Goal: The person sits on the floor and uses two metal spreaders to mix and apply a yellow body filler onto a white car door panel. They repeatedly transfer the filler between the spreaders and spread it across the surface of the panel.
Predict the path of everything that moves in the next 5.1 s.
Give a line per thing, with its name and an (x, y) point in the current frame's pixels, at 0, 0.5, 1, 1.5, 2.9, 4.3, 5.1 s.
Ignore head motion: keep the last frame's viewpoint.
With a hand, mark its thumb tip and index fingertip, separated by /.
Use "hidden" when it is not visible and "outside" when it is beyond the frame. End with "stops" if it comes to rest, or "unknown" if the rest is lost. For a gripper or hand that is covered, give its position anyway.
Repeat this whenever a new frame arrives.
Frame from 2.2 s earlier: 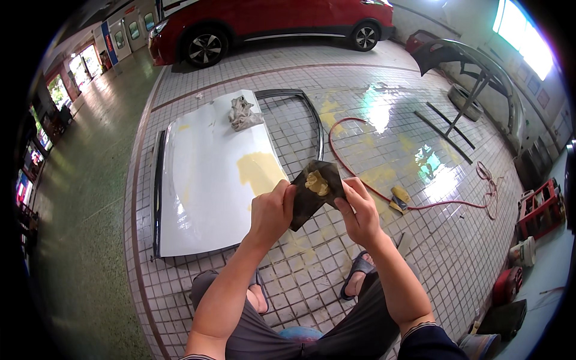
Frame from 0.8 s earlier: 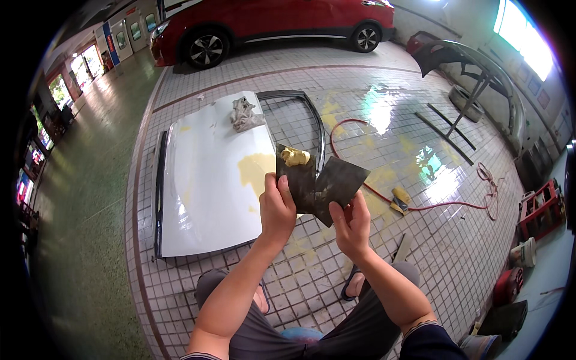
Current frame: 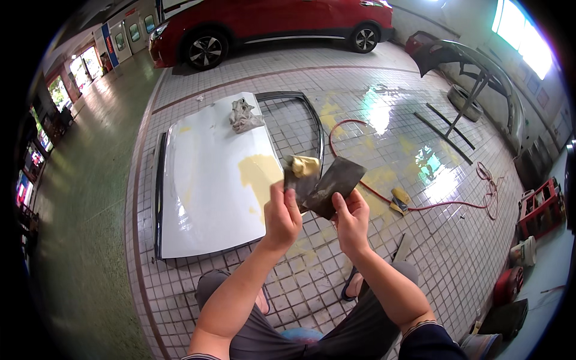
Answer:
dark metal spreader: (301, 183) (307, 187) (292, 169) (276, 143) (268, 177) (313, 193) (305, 190)
dark metal spreader: (336, 187) (336, 188) (319, 170) (292, 154) (293, 174) (341, 193) (334, 186)
white hardener tube with dark label: hidden hidden (212, 296) (212, 296) (323, 209) (318, 221) (319, 227)
left hand: (288, 188)/(289, 183) (291, 179)/(294, 188) (273, 168)/(278, 175) (262, 154)/(265, 153) (253, 180)/(257, 181) (301, 207)/(302, 198) (320, 219)/(302, 221)
right hand: (337, 195)/(335, 191) (339, 197)/(337, 193) (327, 189)/(314, 181) (226, 280)/(215, 275) (330, 188)/(323, 176) (310, 221)/(332, 226) (319, 213)/(313, 214)

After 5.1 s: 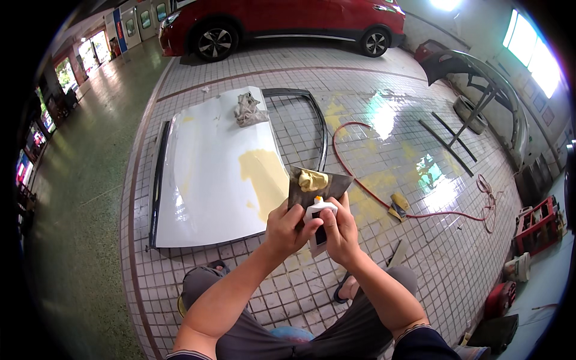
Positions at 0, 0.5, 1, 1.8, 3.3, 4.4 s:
dark metal spreader: (307, 187) (305, 188) (303, 189) (302, 187) (167, 150) (176, 161)
white hardener tube with dark label: (320, 227) (318, 223) (314, 223) (319, 231) (189, 306) outside
round filler can with gold lid: (181, 306) (181, 306) (181, 306) (181, 306) (185, 310) outside
left hand: (321, 219)/(302, 219) (311, 210)/(300, 220) (307, 209)/(297, 222) (295, 205)/(287, 221) (170, 169)/(184, 166) (183, 184)/(181, 176)
right hand: (319, 212)/(314, 213) (315, 207)/(309, 204) (311, 208)/(309, 205) (313, 211)/(307, 215) (193, 301)/(192, 290) (203, 280)/(208, 274)

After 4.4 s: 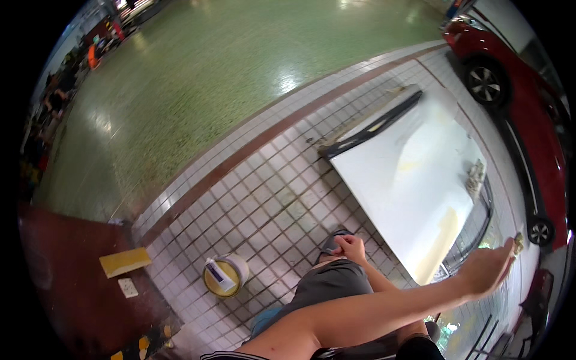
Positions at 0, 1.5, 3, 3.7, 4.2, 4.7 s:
dark metal spreader: (516, 252) (492, 287) (500, 299) (474, 303) (485, 315) (490, 307)
dark metal spreader: hidden (479, 315) (473, 315) (491, 324) (484, 320) (498, 324)
left hand: (503, 268)/(499, 249) (494, 283)/(491, 283) (493, 303)/(499, 293) (479, 295)/(476, 294) (489, 304)/(488, 303) (494, 294)/(494, 291)
right hand: (334, 240)/(336, 235) (472, 324)/(483, 311) (473, 324)/(473, 308) (486, 336)/(492, 316) (480, 327)/(489, 314) (486, 333)/(502, 318)

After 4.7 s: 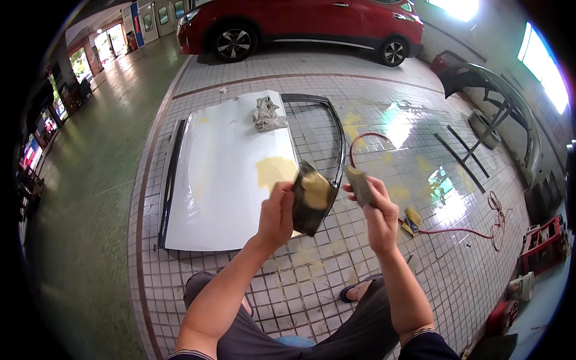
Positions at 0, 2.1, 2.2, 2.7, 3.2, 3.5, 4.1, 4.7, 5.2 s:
dark metal spreader: (311, 199) (295, 189) (312, 197) (297, 182) (313, 203) (307, 194) (318, 200) (321, 207) (298, 187)
dark metal spreader: (361, 187) (317, 198) (357, 189) (322, 226) (336, 217) (357, 193) (351, 199) (345, 206) (324, 225)
left hand: (288, 192)/(292, 187) (283, 186)/(288, 187) (290, 186)/(295, 189) (285, 196)/(287, 185) (315, 210)/(317, 205) (290, 187)/(292, 191) (299, 198)/(301, 198) (296, 197)/(302, 197) (285, 201)/(290, 192)
right hand: (361, 210)/(351, 180) (339, 219)/(325, 196) (358, 209)/(348, 182) (336, 228)/(314, 221) (349, 222)/(322, 213) (362, 213)/(344, 193) (352, 209)/(345, 189) (348, 217)/(335, 199) (336, 232)/(313, 224)

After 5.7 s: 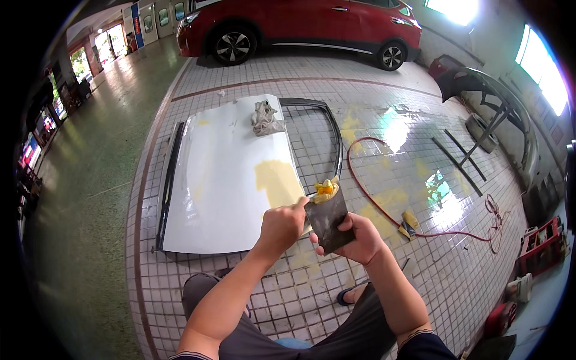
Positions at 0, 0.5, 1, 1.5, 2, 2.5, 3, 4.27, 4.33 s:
dark metal spreader: (311, 202) (313, 209) (287, 186) (286, 184) (314, 197) (307, 197) (322, 209) (288, 181) (291, 183)
dark metal spreader: (330, 220) (336, 209) (311, 203) (335, 203) (329, 220) (343, 212) (357, 198) (324, 224) (320, 226)
left hand: (300, 207)/(302, 203) (292, 200)/(295, 202) (269, 185)/(274, 187) (268, 183)/(273, 184) (303, 207)/(304, 200) (294, 190)/(291, 194) (305, 205)/(305, 206) (273, 189)/(277, 190) (276, 192)/(280, 192)
right hand: (343, 226)/(315, 215) (341, 222)/(328, 207) (331, 225)/(315, 204) (344, 223)/(325, 205) (337, 228)/(314, 216) (357, 225)/(332, 204) (355, 215)/(349, 200) (345, 228)/(322, 213) (334, 235)/(311, 224)

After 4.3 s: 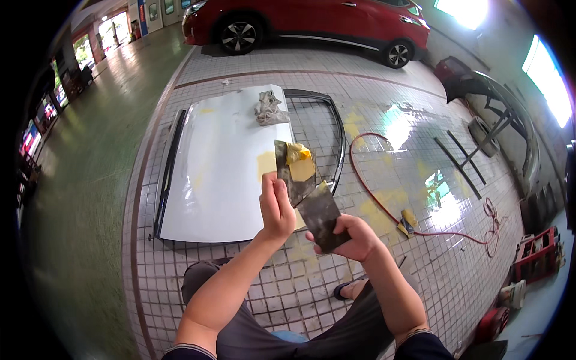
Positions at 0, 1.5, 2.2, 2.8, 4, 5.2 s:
dark metal spreader: (296, 173) (299, 175) (315, 177) (319, 191) (314, 186) (313, 191)
dark metal spreader: (323, 219) (346, 187) (325, 221) (333, 214) (359, 182) (361, 185)
left hand: (281, 182)/(284, 181) (278, 177)/(283, 179) (298, 195)/(302, 184) (310, 207)/(315, 197) (293, 180)/(295, 179) (294, 183)/(298, 186)
right hand: (336, 228)/(314, 216) (352, 207)/(342, 183) (334, 229)/(312, 218) (343, 223)/(318, 208) (359, 202)/(353, 176) (360, 207)/(351, 184)

